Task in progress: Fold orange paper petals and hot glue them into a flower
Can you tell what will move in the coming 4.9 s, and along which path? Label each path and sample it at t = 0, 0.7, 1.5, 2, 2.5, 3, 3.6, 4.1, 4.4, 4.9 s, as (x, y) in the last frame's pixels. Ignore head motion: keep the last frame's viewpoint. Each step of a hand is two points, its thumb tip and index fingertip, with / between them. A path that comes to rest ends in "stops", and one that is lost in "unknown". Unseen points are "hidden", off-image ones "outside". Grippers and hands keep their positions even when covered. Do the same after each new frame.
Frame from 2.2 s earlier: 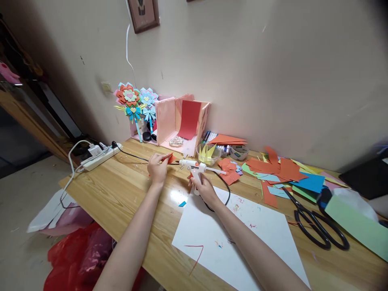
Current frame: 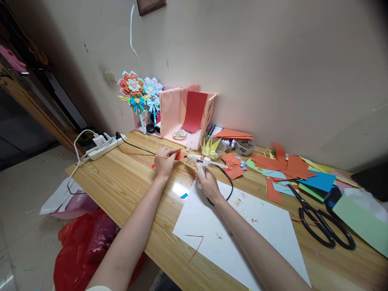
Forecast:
white hot glue gun: (201, 162) (196, 165) (180, 152) (185, 156) stops
folded orange paper flower piece: (178, 155) (176, 155) (168, 148) (184, 149) (214, 170) (218, 176) (217, 177) (217, 180) (217, 180) (220, 175)
left hand: (177, 151)/(178, 151) (176, 150)/(177, 151) (163, 143)/(164, 146) (179, 148)/(178, 148) (212, 169)/(210, 169) (218, 175)/(214, 177) (223, 183)/(217, 178) (221, 186)/(219, 183) (220, 186)/(218, 183) (217, 179)/(215, 174)
right hand: (197, 170)/(195, 172) (193, 174)/(192, 176) (176, 159)/(178, 158) (190, 173)/(190, 165) (230, 175)/(220, 175) (226, 178)/(222, 178) (222, 178)/(225, 184) (223, 178)/(221, 181) (223, 178)/(221, 180) (230, 179)/(227, 176)

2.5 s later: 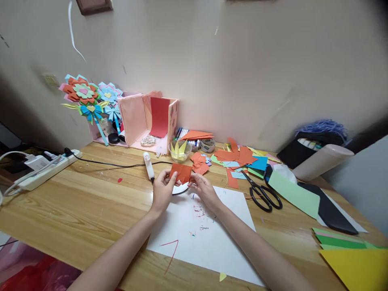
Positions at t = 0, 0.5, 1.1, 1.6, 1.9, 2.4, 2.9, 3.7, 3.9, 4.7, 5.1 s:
folded orange paper flower piece: (181, 173) (186, 178) (185, 180) (186, 182) (186, 182) (188, 176) (183, 181) (179, 181) (179, 181) (177, 181) (177, 177)
folded orange paper petal: hidden hidden hidden hidden hidden hidden (202, 168) (203, 166) (202, 171) (199, 178) (202, 169)
left hand: (178, 173)/(177, 173) (185, 178)/(183, 179) (190, 184)/(186, 180) (190, 187)/(188, 185) (189, 187)/(188, 184) (186, 181)/(184, 177) (185, 180)/(184, 180) (184, 181)/(180, 174) (182, 179)/(179, 174) (181, 178)/(178, 175) (179, 175)/(177, 178)
right hand: (196, 175)/(188, 176) (193, 178)/(190, 179) (190, 179)/(194, 184) (191, 179)/(190, 182) (190, 179)/(190, 181) (196, 179)/(194, 177) (199, 180)/(193, 176) (209, 164)/(209, 161) (206, 166)/(211, 163) (198, 179)/(206, 174) (202, 169)/(200, 169)

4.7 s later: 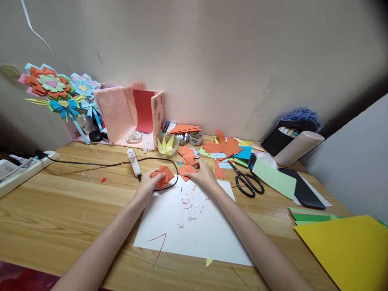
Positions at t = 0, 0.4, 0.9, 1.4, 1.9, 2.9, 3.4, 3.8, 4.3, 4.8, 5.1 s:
white hot glue gun: (134, 162) (134, 162) (134, 162) (134, 162) (134, 162) (134, 162) (133, 163) (139, 158) (149, 177) (144, 179) (138, 177)
folded orange paper flower piece: (163, 176) (163, 173) (166, 173) (166, 174) (167, 174) (145, 194) (120, 195) (124, 196) stops
folded orange paper petal: (187, 171) (188, 163) (178, 169) (178, 170) (177, 171) (155, 195) (129, 195) (129, 196) (129, 196) hidden hidden
left hand: (166, 173)/(165, 170) (165, 170)/(164, 173) (166, 171)/(167, 172) (168, 172)/(169, 173) (168, 172)/(169, 173) (133, 186)/(142, 181) (121, 193)/(111, 185) (119, 196)/(122, 199) stops
right hand: (185, 173)/(193, 167) (188, 162)/(186, 163) (177, 169)/(179, 169) (177, 169)/(177, 167) (176, 170)/(177, 169) (158, 192)/(152, 196) (135, 173)/(141, 165) (139, 169)/(138, 169) (154, 188)/(153, 189) (153, 186)/(156, 192) (147, 185)/(151, 191)

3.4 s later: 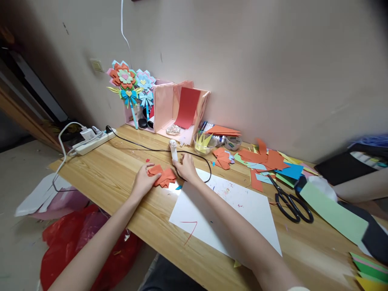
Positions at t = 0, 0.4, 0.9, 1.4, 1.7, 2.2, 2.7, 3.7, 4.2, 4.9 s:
white hot glue gun: (174, 151) (180, 148) (189, 167) (185, 167) (181, 164) (180, 164) (180, 163) (196, 160) (203, 159) (204, 163)
left hand: (162, 174)/(154, 165) (161, 175)/(162, 179) (163, 178)/(162, 183) (160, 177)/(160, 181) (160, 177)/(160, 181) (161, 177)/(160, 180) (161, 177)/(161, 180) (163, 178)/(160, 181) (164, 175)/(160, 181) (162, 171)/(157, 172)
right hand: (175, 160)/(179, 155) (179, 157)/(177, 157) (191, 177)/(188, 179) (191, 175)/(192, 182) (187, 173)/(189, 179) stops

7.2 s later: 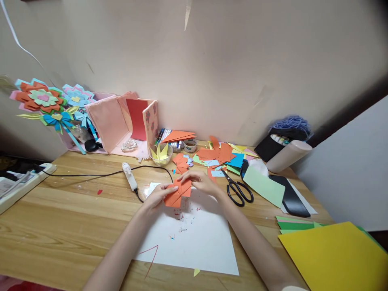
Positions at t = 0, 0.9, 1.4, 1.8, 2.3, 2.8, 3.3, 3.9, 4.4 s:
folded orange paper flower piece: (178, 193) (172, 185) (174, 184) (177, 186) (178, 187) (179, 188) (180, 190) (177, 194) (176, 194)
folded orange paper petal: (182, 167) (191, 168) (187, 184) (186, 180) (186, 180) (186, 181) (187, 183) (184, 186) (184, 186)
left hand: (179, 188)/(181, 189) (172, 181)/(172, 180) (172, 180)/(173, 178) (175, 183)/(176, 180) (176, 184)/(177, 182) (178, 185)/(178, 183) (179, 189)/(179, 185) (177, 185)/(176, 190) (177, 185)/(176, 189)
right hand: (191, 181)/(183, 182) (193, 166)/(196, 170) (186, 179)/(190, 184) (186, 175)/(188, 176) (185, 173)/(186, 174) (185, 173)/(187, 176) (184, 176)/(187, 177) (181, 177)/(183, 179) (181, 177)/(182, 179)

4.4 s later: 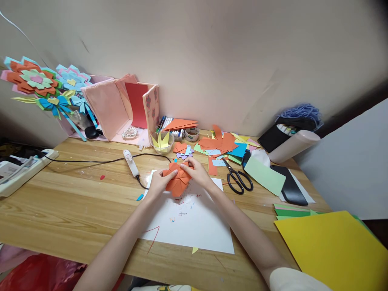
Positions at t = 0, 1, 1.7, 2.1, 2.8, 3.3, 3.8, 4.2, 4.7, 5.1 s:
white hot glue gun: (131, 162) (126, 164) (131, 164) (131, 174) (128, 180) (125, 181) (129, 180) (130, 179) (131, 177) (132, 174)
folded orange paper flower piece: (177, 180) (114, 187) (111, 187) (110, 189) (111, 190) (110, 190) (111, 189) (115, 189) stops
left hand: (178, 172)/(176, 176) (111, 196)/(117, 193) (119, 191)/(115, 195) (116, 194)/(116, 197) (115, 195)/(117, 196) (115, 194)/(118, 196) (115, 193)/(117, 197) (118, 190)/(114, 196) stops
right hand: (182, 164)/(183, 166) (131, 175)/(139, 166) (136, 173)/(136, 169) (141, 182)/(145, 186) (139, 189)/(143, 193) (138, 188)/(142, 194) (139, 188)/(144, 194) (140, 188)/(144, 193) (140, 186)/(143, 191) (141, 183)/(144, 189)

